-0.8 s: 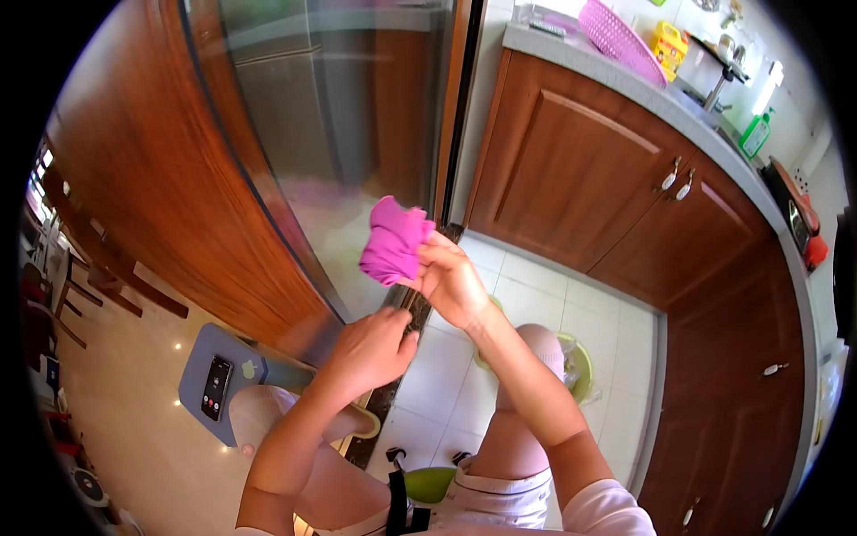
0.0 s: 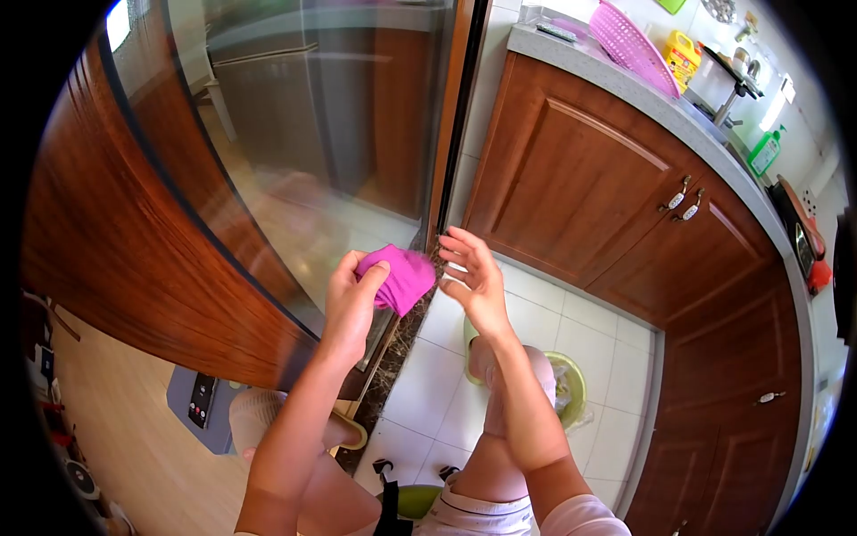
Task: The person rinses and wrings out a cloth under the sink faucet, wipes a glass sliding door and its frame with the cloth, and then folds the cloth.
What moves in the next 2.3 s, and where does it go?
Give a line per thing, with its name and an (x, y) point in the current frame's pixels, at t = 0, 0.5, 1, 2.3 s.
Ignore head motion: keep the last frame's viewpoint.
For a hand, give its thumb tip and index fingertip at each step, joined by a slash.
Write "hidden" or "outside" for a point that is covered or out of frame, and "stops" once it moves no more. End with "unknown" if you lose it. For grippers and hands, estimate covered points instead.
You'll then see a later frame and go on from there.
magenta cleaning cloth: (399, 277) (402, 301) (430, 295) (429, 292)
left hand: (383, 261)/(383, 266) (392, 270)/(399, 275) (390, 281)/(402, 264) (397, 277)/(404, 276)
right hand: (443, 280)/(445, 238) (443, 300)/(426, 280) (458, 284)/(453, 270) (468, 265)/(454, 258)

